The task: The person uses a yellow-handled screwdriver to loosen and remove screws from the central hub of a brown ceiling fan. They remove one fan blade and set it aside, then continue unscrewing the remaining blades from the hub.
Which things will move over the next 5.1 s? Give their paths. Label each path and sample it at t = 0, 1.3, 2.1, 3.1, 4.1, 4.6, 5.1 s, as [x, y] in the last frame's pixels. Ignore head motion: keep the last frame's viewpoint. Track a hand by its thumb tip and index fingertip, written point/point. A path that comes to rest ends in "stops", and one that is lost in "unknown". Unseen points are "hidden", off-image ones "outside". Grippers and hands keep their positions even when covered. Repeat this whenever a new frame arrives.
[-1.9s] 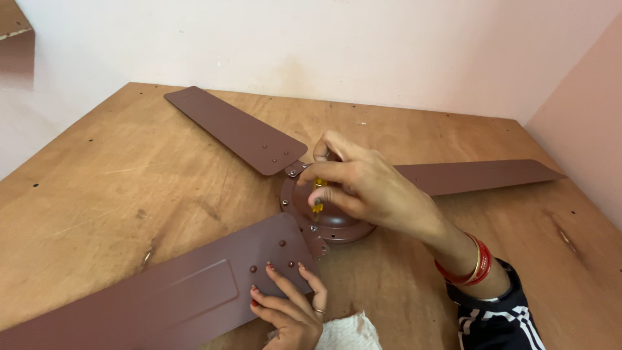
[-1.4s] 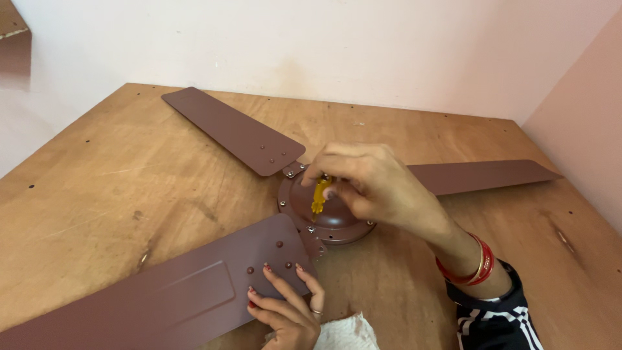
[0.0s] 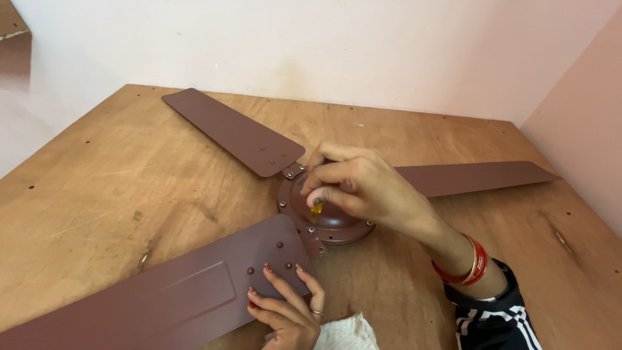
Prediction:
right hand: [310, 199]/[306, 192] [315, 200]/[313, 181] [316, 197]/[309, 186] [330, 192]/[307, 182] [334, 187]/[313, 192] [326, 186]/[304, 182] [311, 197]/[314, 192]

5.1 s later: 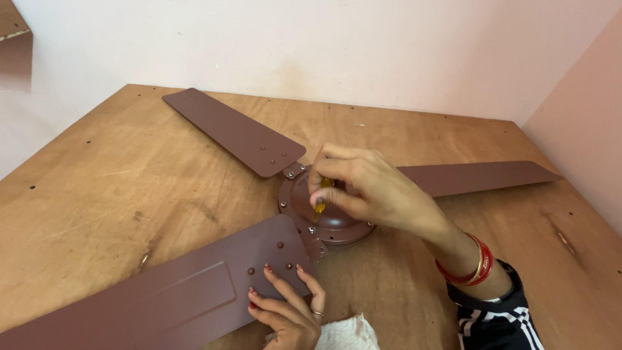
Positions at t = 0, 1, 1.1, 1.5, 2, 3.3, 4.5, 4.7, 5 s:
yellow-handled screwdriver: [322, 200] [320, 197] [320, 197] [320, 198] [320, 201] [314, 198] [316, 200] [323, 192] [344, 202]
right hand: [312, 197]/[314, 191] [323, 187]/[310, 179] [324, 187]/[310, 180] [343, 188]/[316, 196] [322, 195]/[312, 197] [312, 192]/[309, 175] [319, 192]/[310, 187] [338, 182]/[322, 183] [344, 179]/[328, 183]

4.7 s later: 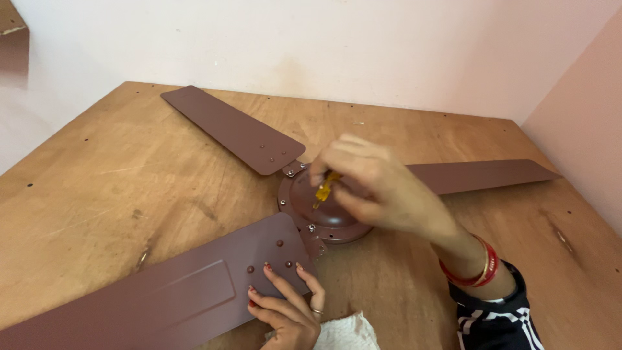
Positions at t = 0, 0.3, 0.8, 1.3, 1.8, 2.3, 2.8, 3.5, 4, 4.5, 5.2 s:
yellow-handled screwdriver: [324, 192] [344, 202] [391, 254] stops
small metal screw: [312, 227] [312, 227] [313, 227] [313, 228] [312, 230] hidden hidden [320, 257] [343, 276] [343, 280] [344, 285]
left hand: [272, 278]/[290, 265] [274, 277]/[289, 267] [279, 278]/[291, 267] [282, 278]/[291, 267] [282, 278]/[291, 267] [281, 279]/[291, 269] [281, 280]/[291, 270] [284, 286]/[293, 268] [289, 288]/[294, 270] [265, 285]/[294, 267] [260, 294]/[295, 267]
right hand: [338, 181]/[322, 183] [344, 178]/[328, 182] [311, 238]/[325, 225] [322, 219]/[309, 223] [321, 224]/[310, 225] [316, 241]/[313, 228] [319, 240]/[321, 228] [316, 272]/[331, 252] [337, 290]/[346, 269] [337, 273]/[346, 261] [347, 259]/[356, 258]

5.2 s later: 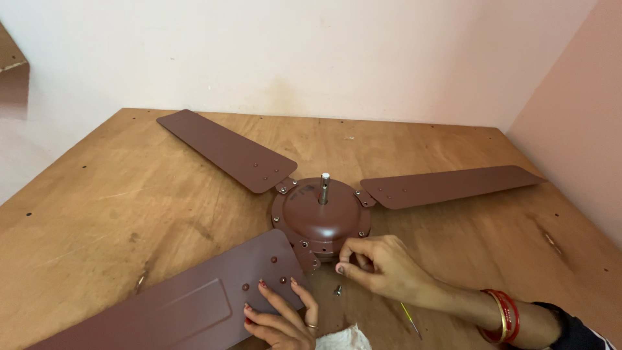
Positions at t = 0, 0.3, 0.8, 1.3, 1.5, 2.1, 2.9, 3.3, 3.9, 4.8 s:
yellow-handled screwdriver: [405, 310] [396, 313] [344, 246] [325, 227] [353, 235] [331, 215] [331, 211] [333, 210] [337, 209] [340, 204]
brown fan blade: [152, 316] [152, 316] [152, 316] [152, 316] [152, 316] [153, 321] [150, 314] [144, 311] [166, 323] [170, 318]
left hand: [257, 307]/[290, 278] [257, 308]/[290, 278] [260, 301]/[288, 280] [258, 307]/[290, 278] [255, 310]/[290, 281] [273, 294]/[281, 280] [280, 293]/[277, 271] [261, 272]/[264, 252] [266, 298]/[275, 268] [265, 316]/[280, 284]
right hand: [339, 267]/[348, 266] [347, 282]/[340, 263] [361, 245]/[357, 233] [345, 232]/[343, 216] [353, 242]/[352, 229] [341, 215]/[337, 201] [339, 210]/[337, 197] [343, 210]/[341, 197] [347, 210]/[345, 194] [349, 206]/[343, 194]

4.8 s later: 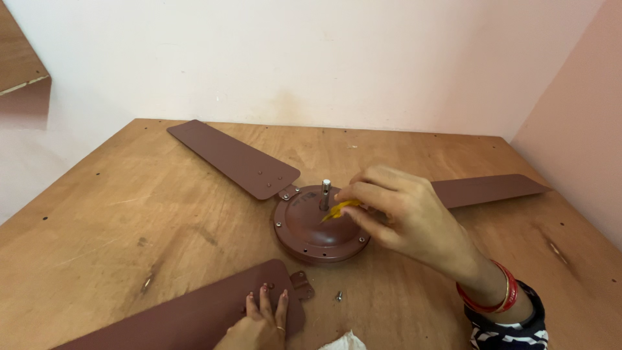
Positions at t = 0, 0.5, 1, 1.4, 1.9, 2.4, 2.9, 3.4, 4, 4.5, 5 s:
yellow-handled screwdriver: [339, 210] [344, 197] [348, 198] [364, 218] [379, 236] hidden hidden hidden [383, 176] [342, 192] [350, 201]
brown fan blade: [175, 324] [193, 318] stops
brown ceiling fan: [322, 224] [322, 224] [322, 224] [320, 223] [323, 222] [325, 222] [324, 221] [323, 222] [328, 220] [325, 223] [333, 232]
left hand: [268, 325]/[283, 292] [286, 236]/[297, 181] [281, 257]/[303, 208] [261, 215]/[275, 183] [251, 188]/[258, 167] [247, 200]/[247, 179] [242, 225]/[243, 199] [245, 230]/[247, 208] [242, 234]/[253, 175] [235, 236]/[257, 180] [234, 245]/[258, 187]
right hand: [347, 211]/[341, 200] [341, 204]/[334, 188] [343, 207]/[336, 194] [351, 220]/[322, 204] [308, 266]/[301, 230] [326, 269]/[309, 234] [346, 268]/[320, 233] [345, 255]/[330, 235] [366, 185]/[370, 171] [327, 193]/[335, 197] [333, 199]/[339, 203]

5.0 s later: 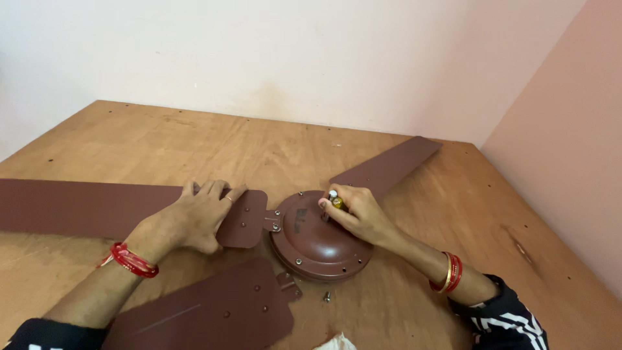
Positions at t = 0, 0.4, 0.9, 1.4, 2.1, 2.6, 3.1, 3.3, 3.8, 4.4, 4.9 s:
yellow-handled screwdriver: [338, 203] [343, 208] [344, 208] [350, 212] [297, 195] [304, 203] [296, 199] [296, 199] [296, 199] [290, 196] [284, 196]
left hand: [212, 244]/[241, 183] [214, 261]/[237, 191] [208, 271]/[242, 193] [276, 302]/[276, 227] [306, 311]/[298, 257] [308, 308]/[299, 255] [316, 326]/[300, 256] [319, 331]/[300, 257] stops
right hand: [322, 200]/[327, 204] [325, 205]/[329, 209] [325, 209]/[331, 212] [365, 221]/[345, 215] [294, 186]/[298, 186] [304, 204]/[303, 181] [293, 196]/[293, 169] [292, 197]/[293, 169] [294, 197]/[296, 169] [290, 191]/[288, 166] [280, 181]/[278, 182]

